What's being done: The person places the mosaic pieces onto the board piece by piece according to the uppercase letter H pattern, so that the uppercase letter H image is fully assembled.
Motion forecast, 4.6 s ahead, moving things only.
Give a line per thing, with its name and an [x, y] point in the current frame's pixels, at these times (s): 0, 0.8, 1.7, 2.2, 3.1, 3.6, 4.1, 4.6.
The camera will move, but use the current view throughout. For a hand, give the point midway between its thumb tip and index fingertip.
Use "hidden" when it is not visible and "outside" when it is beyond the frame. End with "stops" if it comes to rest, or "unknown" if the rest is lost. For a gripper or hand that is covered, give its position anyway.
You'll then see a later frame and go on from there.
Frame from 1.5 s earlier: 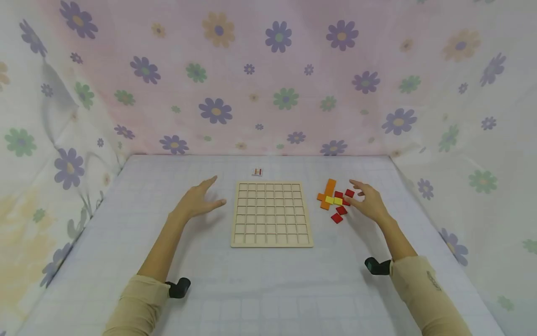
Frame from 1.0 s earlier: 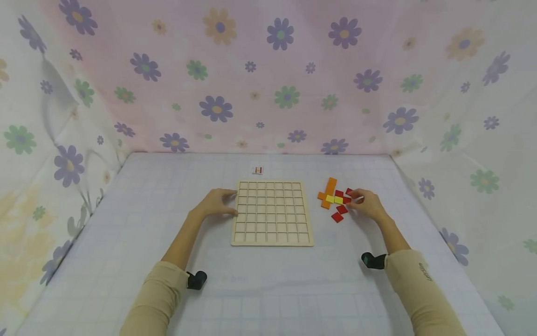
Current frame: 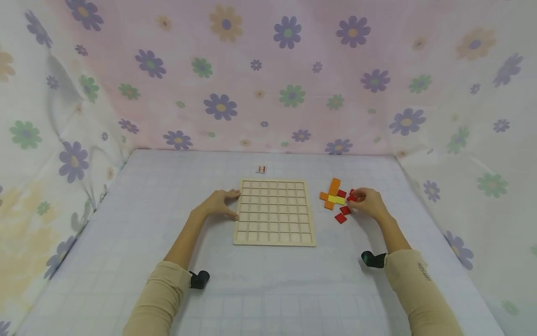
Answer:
red square tile: [352, 198] [284, 185] [254, 187] [253, 186] [255, 191] stops
right hand: [355, 199] [287, 185] [256, 187] [256, 186] [260, 190] [293, 185] [353, 186] [360, 191]

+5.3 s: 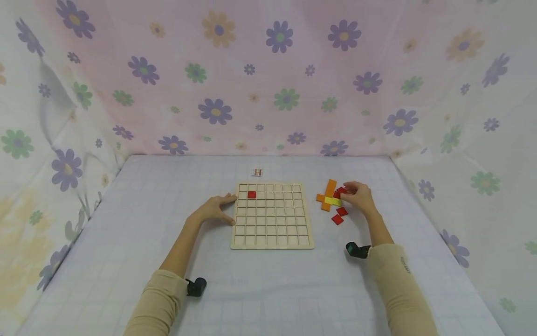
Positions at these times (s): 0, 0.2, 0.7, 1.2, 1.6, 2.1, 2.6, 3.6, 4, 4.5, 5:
red square tile: [341, 190] [328, 187] [289, 187] [266, 190] [253, 195] [246, 201] stops
right hand: [348, 190] [333, 187] [295, 188] [271, 191] [257, 195] [251, 201] [249, 202] [256, 203] [261, 201] [311, 196] [345, 202]

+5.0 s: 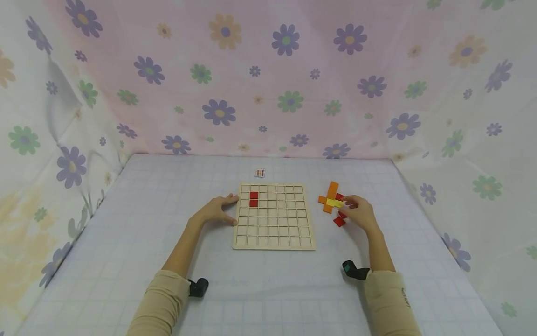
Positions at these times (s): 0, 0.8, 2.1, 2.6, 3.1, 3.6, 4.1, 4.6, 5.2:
red square tile: [342, 215] [344, 211] [284, 198] [261, 204] [253, 209] stops
right hand: [347, 204] [350, 212] [289, 200] [267, 206] [257, 210] [257, 212] [256, 213] [258, 213] [299, 199]

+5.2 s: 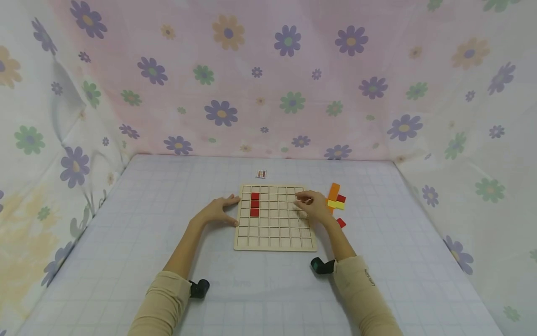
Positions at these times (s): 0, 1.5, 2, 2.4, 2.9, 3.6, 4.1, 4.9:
red square tile: [341, 199] [342, 197] [345, 197] [342, 196] [322, 195] [292, 199] [272, 204] [256, 219]
right hand: [300, 200] [348, 196] [350, 197] [348, 197] [328, 196] [298, 200] [277, 206] [259, 221]

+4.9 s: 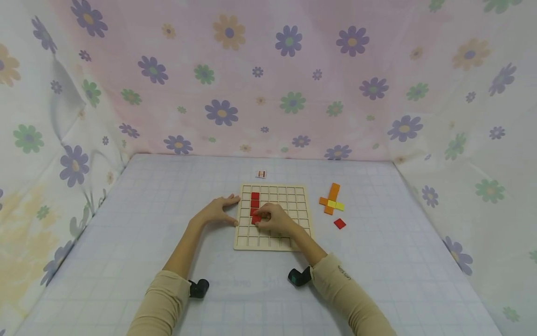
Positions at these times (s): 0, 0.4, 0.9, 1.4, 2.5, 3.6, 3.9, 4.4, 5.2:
red square tile: [340, 223] [340, 223] [340, 223] [340, 223] [339, 223] [283, 211] [267, 216] [255, 225] [251, 231]
right hand: [259, 221] [257, 223] [256, 222] [289, 211] [344, 224] [288, 213] [272, 219] [260, 227] [257, 233]

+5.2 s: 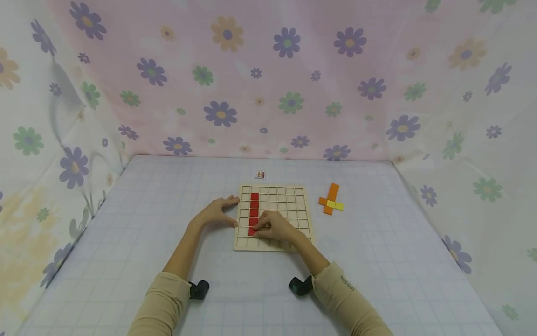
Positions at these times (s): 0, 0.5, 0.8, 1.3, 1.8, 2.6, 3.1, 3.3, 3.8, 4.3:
yellow square tile: [339, 206] [339, 206] [339, 206] [339, 206] [339, 206] [338, 207] [341, 207] [339, 203] [309, 199] [277, 204]
right hand: [257, 233] [256, 231] [259, 229] [301, 207] [343, 205] [347, 209] [349, 209] [346, 206] [316, 202] [285, 206]

